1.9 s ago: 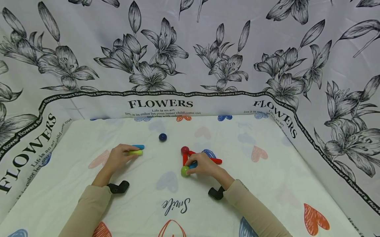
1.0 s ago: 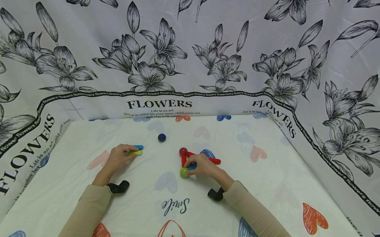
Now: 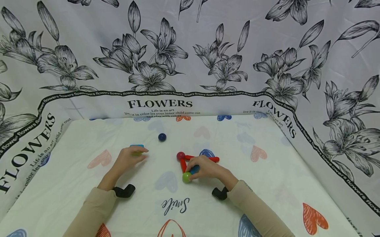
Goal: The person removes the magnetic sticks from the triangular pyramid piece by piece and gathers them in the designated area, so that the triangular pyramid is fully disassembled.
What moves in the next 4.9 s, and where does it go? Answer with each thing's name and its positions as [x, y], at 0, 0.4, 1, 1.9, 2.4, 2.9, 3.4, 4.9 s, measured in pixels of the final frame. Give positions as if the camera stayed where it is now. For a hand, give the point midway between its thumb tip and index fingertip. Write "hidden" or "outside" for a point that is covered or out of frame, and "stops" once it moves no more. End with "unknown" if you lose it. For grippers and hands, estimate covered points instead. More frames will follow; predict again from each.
left hand: [141, 155] [152, 157] [163, 156] [175, 155] stops
right hand: [182, 178] [182, 178] [183, 167] [183, 158] [182, 159] [182, 158] [185, 154] [179, 161]

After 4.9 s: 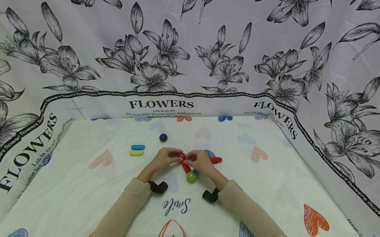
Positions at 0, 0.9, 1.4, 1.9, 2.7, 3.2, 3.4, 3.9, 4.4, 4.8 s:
red magnetic ball: [182, 157] [180, 156] [178, 156] [171, 152] [159, 145] [154, 140] stops
left hand: [178, 157] [177, 157] [175, 155] [167, 152] [155, 144] [150, 139] stops
right hand: [180, 161] [178, 164] [177, 168] stops

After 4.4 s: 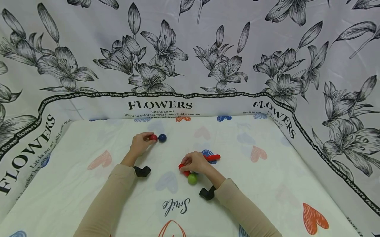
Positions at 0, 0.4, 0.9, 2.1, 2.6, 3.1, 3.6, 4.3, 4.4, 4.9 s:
left hand: [149, 137] [148, 137] [146, 137] [167, 155] [177, 166] [184, 173] [184, 175] stops
right hand: [177, 169] [176, 169] [177, 169] [182, 179] [186, 182] stops

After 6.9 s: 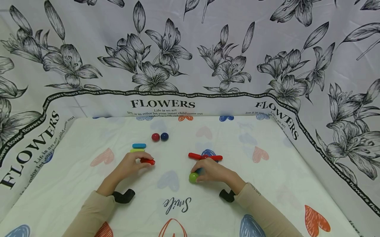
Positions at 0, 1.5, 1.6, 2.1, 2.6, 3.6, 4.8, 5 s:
red magnetic stick: [148, 161] [136, 158] stops
green magnetic ball: [194, 178] [193, 178] [193, 178] [190, 175] [189, 174] [185, 173] [184, 172] [183, 171]
blue magnetic stick: [200, 171] [199, 171] [199, 171] [196, 170] [198, 168] [195, 169] stops
red magnetic stick: [216, 158] [216, 158] [216, 158] [218, 163] [222, 162] hidden [216, 174] [216, 174]
left hand: [147, 164] [134, 159] [134, 159] [133, 158] [135, 158] [167, 169] [182, 174] [181, 173]
right hand: [188, 180] [189, 179] [188, 179] [185, 176] [190, 172] [187, 173] stops

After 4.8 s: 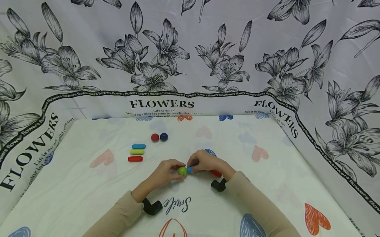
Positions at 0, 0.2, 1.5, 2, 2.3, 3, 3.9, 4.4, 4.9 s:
green magnetic ball: [183, 172] [182, 171] [173, 168] [165, 159] [161, 156] [153, 148] [146, 139] stops
left hand: [181, 174] [180, 173] [171, 169] [163, 162] [159, 157] [149, 148] [142, 139] stops

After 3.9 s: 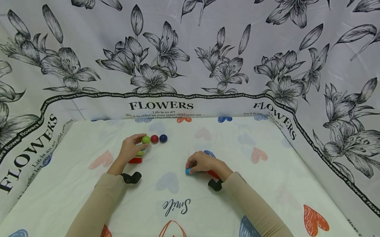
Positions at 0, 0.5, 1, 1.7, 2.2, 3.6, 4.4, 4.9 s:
blue magnetic stick: [190, 170] [190, 171] [190, 171] [191, 173] [193, 174] [193, 173] [192, 177] [189, 183]
red magnetic stick: hidden hidden hidden [194, 156] [193, 157] [195, 161] [192, 164] [187, 168]
red magnetic stick: [214, 174] [214, 174] [214, 174] hidden hidden hidden [210, 169] [206, 172]
left hand: [142, 140] [141, 138] [140, 139] [141, 139] [137, 138] [155, 157] [165, 168] [171, 173]
right hand: [183, 173] [183, 173] [183, 173] [184, 176] [185, 170] [197, 168] [196, 172] [192, 176]

